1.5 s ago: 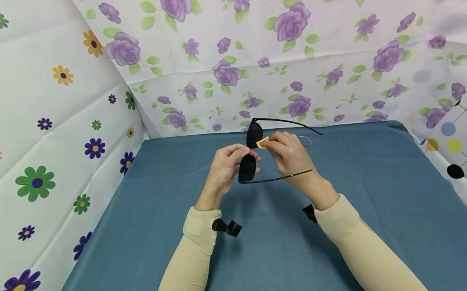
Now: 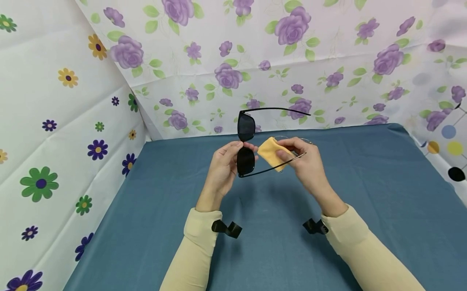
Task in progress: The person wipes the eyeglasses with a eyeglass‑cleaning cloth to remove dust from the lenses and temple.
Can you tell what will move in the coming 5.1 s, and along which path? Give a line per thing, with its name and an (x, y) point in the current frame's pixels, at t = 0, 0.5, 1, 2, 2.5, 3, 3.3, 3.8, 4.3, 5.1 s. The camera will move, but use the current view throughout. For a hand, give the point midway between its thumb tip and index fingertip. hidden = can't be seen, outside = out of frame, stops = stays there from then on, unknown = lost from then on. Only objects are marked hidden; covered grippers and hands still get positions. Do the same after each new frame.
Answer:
yellow cleaning cloth: (272, 153) (267, 155) (257, 158) (247, 170) (259, 166) (265, 150) (250, 153) (250, 152) (249, 161) (268, 165)
right hand: (272, 147) (260, 152) (249, 159) (249, 176) (259, 170) (263, 149) (249, 157) (247, 158) (248, 167) (262, 163)

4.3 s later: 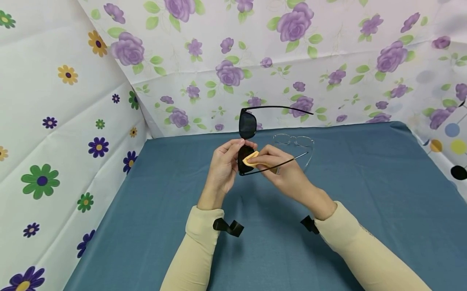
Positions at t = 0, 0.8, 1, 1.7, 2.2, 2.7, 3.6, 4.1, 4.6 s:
black sunglasses: (247, 141) (243, 141) (244, 141) (245, 141) (244, 140) (244, 140) (236, 136) stops
yellow cleaning cloth: (250, 159) (270, 163) (271, 153) (257, 152) (256, 160) (266, 174) (305, 148) (312, 149) (319, 146)
left hand: (243, 142) (240, 141) (240, 140) (242, 142) (241, 141) (241, 141) (236, 136) stops
right hand: (249, 165) (264, 161) (267, 150) (254, 159) (255, 166) (258, 171) (299, 141) (306, 141) (313, 138)

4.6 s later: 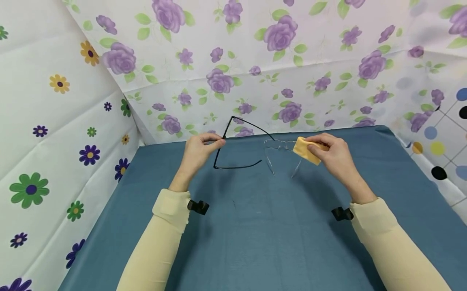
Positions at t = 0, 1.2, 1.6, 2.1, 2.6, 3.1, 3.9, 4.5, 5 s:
black sunglasses: (223, 141) (219, 145) (219, 148) (220, 149) (222, 153) stops
yellow cleaning cloth: (306, 150) (310, 145) (307, 143) (308, 143) (306, 143) (306, 142) (303, 139) (301, 138) (299, 137)
left hand: (223, 142) (217, 147) (219, 150) (220, 150) (220, 152) (230, 143) (257, 140) (261, 140) (262, 142)
right hand: (301, 143) (305, 138) (304, 136) (305, 136) (303, 137) (303, 137) (300, 133) (298, 132) (296, 131)

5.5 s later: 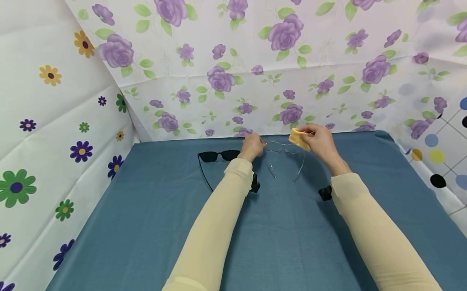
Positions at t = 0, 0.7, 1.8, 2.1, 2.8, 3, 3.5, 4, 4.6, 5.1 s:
clear wire-frame eyeglasses: (284, 148) (285, 151) (285, 152) (284, 153) (284, 149) (284, 149) (281, 148) (281, 153) (276, 156) (271, 155)
yellow cleaning cloth: (298, 139) (298, 138) (289, 134) (287, 135) (284, 133) (282, 130) (280, 129) (279, 131) (268, 133) (266, 134)
left hand: (262, 146) (264, 142) (271, 133) (271, 133) (271, 130) (270, 129) (268, 127) (265, 129) (260, 129) (254, 128)
right hand: (296, 133) (295, 132) (285, 128) (283, 129) (277, 129) (275, 128) (274, 129) (271, 131) (267, 138) (265, 141)

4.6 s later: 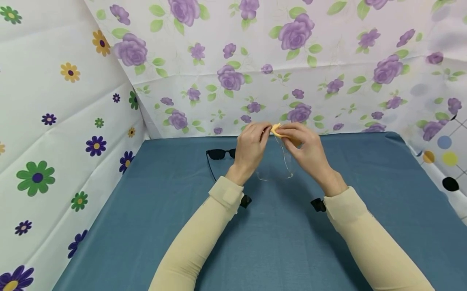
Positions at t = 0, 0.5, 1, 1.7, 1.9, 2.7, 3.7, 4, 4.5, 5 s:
clear wire-frame eyeglasses: (284, 154) (279, 153) (282, 148) (275, 152) (279, 152) (279, 153) (269, 158) (270, 154) (270, 157) (263, 156)
yellow cleaning cloth: (277, 131) (275, 132) (286, 123) (277, 126) (277, 125) (276, 128) (268, 145) (279, 138) (277, 125) (271, 136)
left hand: (268, 127) (262, 126) (262, 127) (264, 128) (264, 128) (265, 128) (259, 128) (257, 128) (260, 129) (255, 128)
right hand: (275, 137) (273, 139) (283, 122) (275, 129) (275, 130) (274, 133) (269, 152) (277, 140) (277, 129) (271, 142)

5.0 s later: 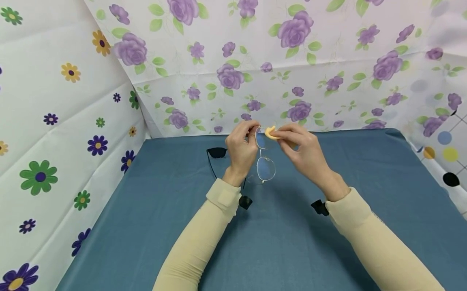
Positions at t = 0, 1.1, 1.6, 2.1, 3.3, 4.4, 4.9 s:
yellow cleaning cloth: (271, 133) (264, 151) (262, 133) (264, 144) (277, 148) (275, 164) (275, 167)
right hand: (271, 139) (266, 155) (264, 140) (264, 151) (277, 154) (278, 152) (283, 159)

